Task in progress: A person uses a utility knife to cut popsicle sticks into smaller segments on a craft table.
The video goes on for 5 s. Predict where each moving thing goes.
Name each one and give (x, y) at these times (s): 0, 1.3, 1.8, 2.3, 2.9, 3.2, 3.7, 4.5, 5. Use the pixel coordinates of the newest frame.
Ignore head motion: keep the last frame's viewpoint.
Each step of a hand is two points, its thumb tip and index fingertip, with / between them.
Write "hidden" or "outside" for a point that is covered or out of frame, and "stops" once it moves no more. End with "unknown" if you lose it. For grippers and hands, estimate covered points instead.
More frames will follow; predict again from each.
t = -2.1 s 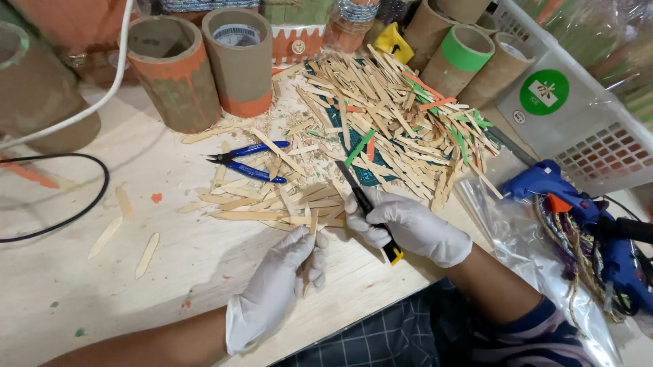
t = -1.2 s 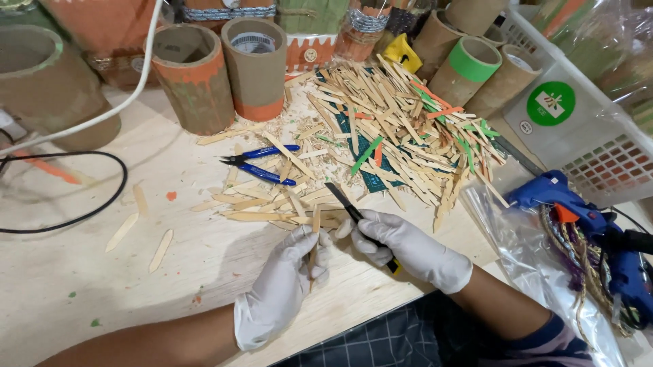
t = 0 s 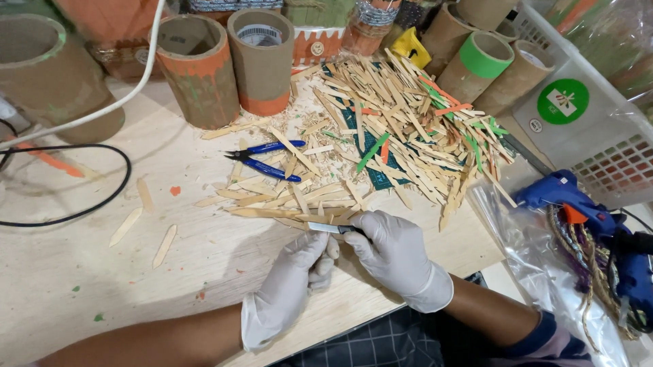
black and yellow utility knife: (352, 230) (355, 220) (370, 205) (375, 205) (375, 205) (374, 205) (374, 205) (356, 232) (357, 234)
pointed wooden popsicle stick: hidden (286, 214) (288, 215) (302, 213) (306, 213) (307, 212) (301, 209) (317, 226) (325, 252)
left hand: (324, 232)/(334, 256) (308, 219)/(302, 204) (309, 216)/(310, 214) (322, 225)/(324, 216) (326, 228)/(327, 226) (325, 227)/(326, 227) (301, 212)/(319, 221) (315, 233)/(331, 238) (328, 245)/(340, 261)
right hand: (350, 238)/(355, 230) (351, 223)/(361, 208) (381, 211)/(372, 212) (381, 193)/(360, 210) (380, 199)/(366, 215) (380, 202)/(364, 215) (382, 207)/(362, 218) (365, 240)/(349, 216) (359, 240)/(365, 239)

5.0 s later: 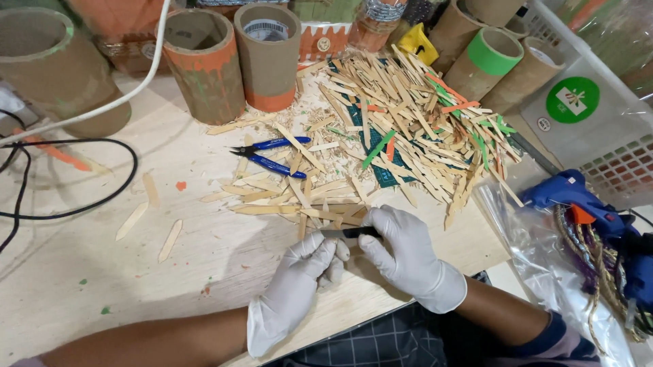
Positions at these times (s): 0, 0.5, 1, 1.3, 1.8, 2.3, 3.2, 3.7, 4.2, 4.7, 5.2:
black and yellow utility knife: (361, 232) (361, 235) (358, 225) (427, 169) (359, 235) (365, 209) (363, 219) (364, 232) (388, 183) (361, 221) (359, 221)
pointed wooden popsicle stick: (329, 250) (333, 249) (334, 243) (337, 267) (331, 249) (332, 246) (333, 237) (337, 250) (366, 295) (327, 237) (330, 244)
left hand: (332, 242)/(344, 259) (337, 245)/(344, 265) (322, 247)/(334, 265) (331, 275)/(337, 303) (332, 247)/(339, 268) (336, 244)/(320, 274) (338, 233)/(346, 249) (336, 249)/(340, 273) (362, 308)/(360, 335) (330, 230)/(334, 256) (333, 240)/(324, 260)
right hand: (363, 238)/(369, 238) (353, 241)/(370, 237) (346, 238)/(386, 227) (415, 168)/(441, 176) (352, 241)/(369, 234) (356, 219)/(380, 213) (362, 227)/(373, 219) (359, 241)/(375, 227) (378, 181)/(402, 194) (358, 228)/(365, 221) (352, 230)/(375, 217)

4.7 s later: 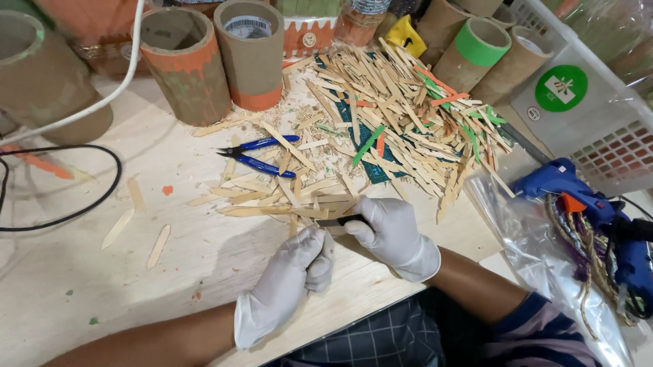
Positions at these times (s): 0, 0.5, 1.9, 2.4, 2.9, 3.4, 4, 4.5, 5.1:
black and yellow utility knife: (352, 219) (350, 219) (322, 149) (319, 153) (319, 151) (323, 151) (336, 146) (328, 157) (327, 162)
pointed wooden popsicle stick: (317, 236) (321, 244) (285, 149) (288, 163) (289, 161) (290, 163) (292, 156) (295, 168) (298, 174)
left hand: (320, 229)/(325, 255) (324, 239)/(315, 260) (282, 153)/(293, 156) (288, 159)/(300, 168) (289, 154)/(298, 169) (290, 159)/(298, 180) (291, 162)/(301, 173) (298, 170)/(303, 167) (298, 169)/(309, 176)
right hand: (348, 226)/(356, 218) (343, 229)/(366, 214) (318, 153)/(321, 151) (307, 157)/(317, 156) (309, 153)/(326, 156) (305, 153)/(329, 153) (322, 147)/(338, 154) (317, 159)/(326, 156) (319, 166)/(329, 162)

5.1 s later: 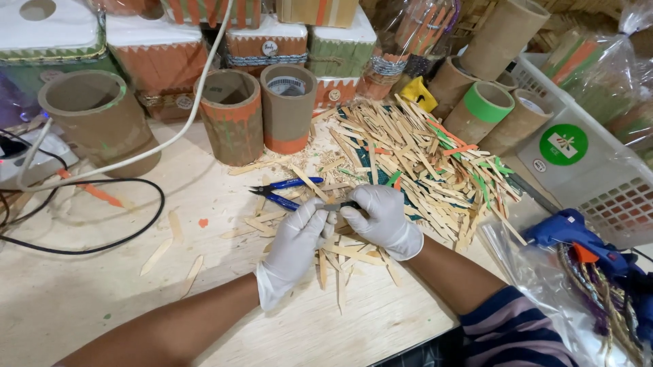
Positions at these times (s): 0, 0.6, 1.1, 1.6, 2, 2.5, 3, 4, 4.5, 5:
black and yellow utility knife: (350, 205) (349, 211) (402, 153) (347, 205) (347, 207) (384, 162) (353, 206) (387, 165) (345, 217) (401, 157)
pointed wooden popsicle stick: (324, 215) (323, 221) (330, 218) (323, 215) (325, 218) (344, 233) (327, 218) (334, 236) (324, 229) (339, 251)
left hand: (324, 210)/(334, 218) (326, 215)/(333, 233) (329, 218)/(333, 237) (324, 209)/(335, 219) (326, 215)/(336, 225) (342, 236)/(345, 253) (326, 215)/(332, 220) (333, 227)/(333, 244) (322, 226)/(321, 233) (335, 242)/(345, 254)
right hand: (343, 208)/(351, 205) (342, 217)/(356, 210) (388, 144)/(404, 156) (336, 208)/(352, 210) (338, 208)/(356, 212) (375, 155)/(386, 170) (347, 208)/(366, 214) (380, 158)/(390, 175) (333, 219)/(351, 224) (391, 147)/(407, 169)

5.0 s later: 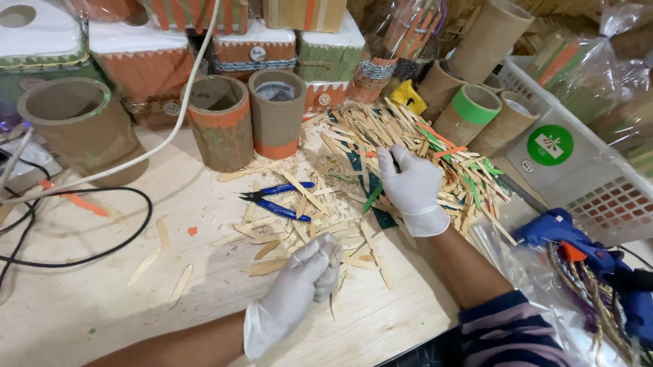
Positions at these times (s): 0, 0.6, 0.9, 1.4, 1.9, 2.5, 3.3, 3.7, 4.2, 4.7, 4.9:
black and yellow utility knife: (393, 160) (340, 216) (343, 213) (362, 185) (336, 214) (336, 218) (362, 180) (337, 214) (342, 214) (372, 168) (363, 181)
pointed wooden popsicle stick: (333, 255) (319, 229) (324, 234) (317, 219) (314, 226) (319, 231) (315, 223) (314, 226) (322, 231) (335, 242) (330, 236)
left hand: (328, 246)/(339, 258) (321, 228)/(325, 239) (323, 232)/(320, 246) (319, 223)/(321, 236) (316, 217)/(329, 227) (319, 229)/(328, 242) (320, 224)/(320, 237) (315, 224)/(325, 223) (323, 231)/(325, 240) (337, 247)/(338, 254) (335, 241)/(330, 251)
right hand: (382, 150)/(399, 171) (331, 218)/(349, 223) (335, 216)/(360, 220) (356, 183)/(365, 200) (331, 217)/(345, 221) (330, 223)/(349, 223) (354, 179)/(371, 197) (329, 217)/(350, 219) (334, 217)/(356, 216) (368, 165)/(384, 188) (358, 183)/(371, 201)

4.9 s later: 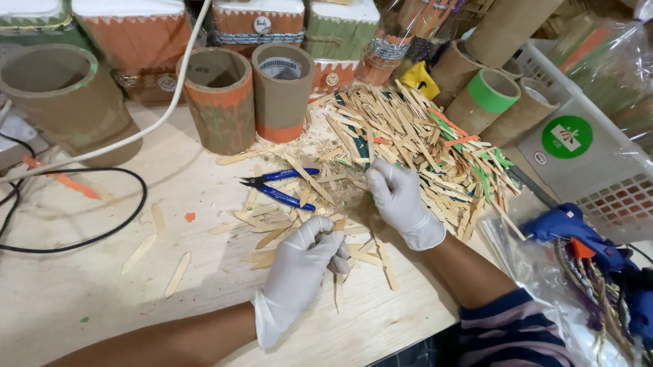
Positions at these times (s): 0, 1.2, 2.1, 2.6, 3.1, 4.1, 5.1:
black and yellow utility knife: (372, 171) (355, 225) (385, 161) (381, 173) (356, 214) (368, 177) (400, 145)
pointed wooden popsicle stick: (336, 228) (333, 245) (334, 239) (328, 228) (321, 226) (325, 226) (349, 271)
left hand: (340, 234)/(335, 244) (336, 240)/(348, 248) (330, 229)/(350, 246) (331, 233)/(337, 236) (326, 226)/(335, 222) (326, 229)/(340, 237) (321, 216)/(330, 205)
right hand: (368, 173)/(379, 193) (348, 232)/(371, 221) (376, 154)/(391, 173) (374, 168)/(389, 188) (349, 219)/(364, 220) (363, 176)/(373, 192) (392, 139)/(400, 157)

